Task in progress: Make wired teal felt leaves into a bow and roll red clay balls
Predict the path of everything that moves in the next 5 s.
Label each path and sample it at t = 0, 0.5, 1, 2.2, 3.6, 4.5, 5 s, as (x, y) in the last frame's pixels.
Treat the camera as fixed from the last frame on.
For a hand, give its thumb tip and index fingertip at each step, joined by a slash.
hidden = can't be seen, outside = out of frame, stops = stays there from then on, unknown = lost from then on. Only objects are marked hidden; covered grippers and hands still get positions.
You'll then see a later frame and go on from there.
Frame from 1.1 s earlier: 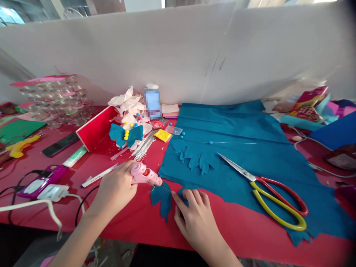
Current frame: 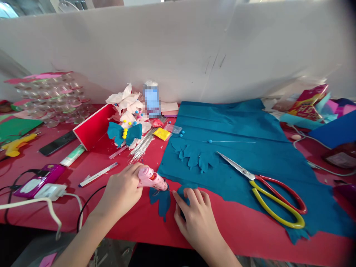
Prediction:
pink hot glue gun: (150, 178) (146, 176) (139, 174) (145, 177) (95, 166) (81, 158) (77, 164)
teal felt leaf: (184, 191) (184, 191) (184, 191) (184, 191) (184, 202) (179, 218) (175, 230)
left hand: (134, 181)/(146, 171) (130, 178)/(140, 170) (125, 175)/(133, 168) (130, 180)/(140, 172) (102, 171)/(95, 179) (89, 159)/(80, 159) (168, 236)/(169, 208)
right hand: (179, 204)/(172, 193) (179, 204)/(172, 193) (179, 204)/(172, 192) (180, 204)/(172, 191) (186, 206)/(185, 191) unknown

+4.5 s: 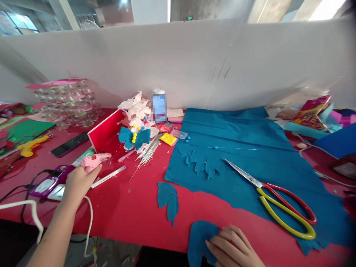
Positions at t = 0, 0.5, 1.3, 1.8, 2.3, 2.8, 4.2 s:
teal felt leaf: (190, 222) (188, 234) (169, 200) stops
left hand: (100, 161)/(91, 161) (180, 240)/(179, 213) (168, 190)/(166, 196) (164, 189)/(160, 195) (164, 191)/(158, 198) (164, 191)/(159, 198) (160, 198)/(161, 190)

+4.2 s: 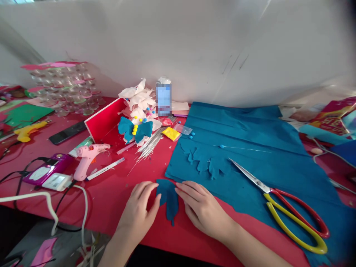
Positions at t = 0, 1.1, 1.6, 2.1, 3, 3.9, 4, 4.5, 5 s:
long thin wire: (246, 149) (246, 149) (240, 148) (242, 138) (194, 185) (190, 186) stops
left hand: (159, 196)/(160, 187) (173, 226)/(175, 189) (162, 208)/(158, 178) (165, 209)/(166, 182) (155, 212)/(169, 194) (154, 216)/(173, 206) (155, 216)/(174, 206) (155, 218)/(176, 206) (159, 217)/(176, 209)
right hand: (186, 201)/(173, 191) (213, 196)/(204, 181) (240, 149)/(240, 151) (251, 145)/(249, 146) (200, 184)/(189, 187) (195, 184)/(185, 187) (194, 184)/(185, 187) (193, 185)/(185, 187) (192, 184)/(186, 182)

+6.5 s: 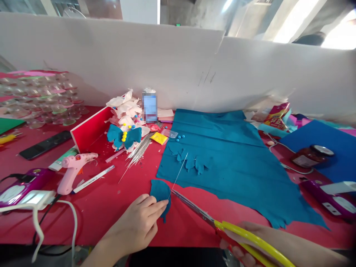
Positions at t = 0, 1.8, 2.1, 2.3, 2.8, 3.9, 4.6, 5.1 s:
teal felt leaf: (161, 193) (157, 185) (157, 185) (157, 185) (157, 185) (165, 195) (166, 186) (166, 186)
scissors with red and yellow handles: (218, 225) hidden hidden hidden (235, 165) (237, 160) stops
long thin wire: (176, 181) (202, 169) (207, 165) (223, 144) hidden (214, 156) stops
short thin wire piece: hidden hidden hidden hidden (203, 149) (170, 182) (177, 174) (173, 185)
left hand: (155, 218)/(171, 206) (177, 186)/(182, 184) (183, 182)/(186, 180) (193, 155)/(193, 156) (200, 150)/(197, 153) (167, 194)/(163, 191) (164, 198)/(165, 205) (161, 197)/(158, 207)

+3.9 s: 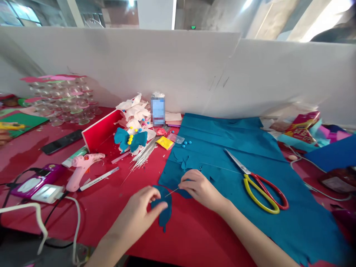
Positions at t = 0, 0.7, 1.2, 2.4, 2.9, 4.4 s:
teal felt leaf: (164, 207) (166, 197) (166, 198) (166, 202) (166, 204) (166, 207)
short thin wire piece: (172, 192) (179, 184) (175, 195) (174, 200) (174, 200) (167, 209)
left hand: (167, 205)/(163, 200) (164, 208)/(164, 215) (161, 207)/(157, 218) (172, 211)/(165, 212) (169, 211)/(165, 210) (165, 202)/(165, 204)
right hand: (181, 186)/(178, 189) (185, 183)/(183, 184) (184, 189)/(180, 191) (183, 193)/(178, 195) (182, 193)/(178, 196) (176, 194)/(172, 196)

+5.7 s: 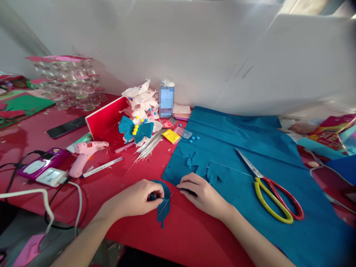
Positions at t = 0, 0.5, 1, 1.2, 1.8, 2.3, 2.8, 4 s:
left hand: (162, 199)/(163, 201) (163, 199)/(163, 201) (162, 199)/(163, 201) (162, 200)/(163, 201) (162, 199)/(163, 201) (162, 199)/(163, 200) (162, 197)/(163, 198) (160, 195)/(159, 192)
right hand: (182, 191)/(175, 189) (176, 191)/(172, 193) (173, 191)/(172, 196) (173, 192)/(173, 196) (174, 193)/(172, 195) (180, 189)/(173, 191) (176, 185)/(169, 188) (161, 196)/(163, 195)

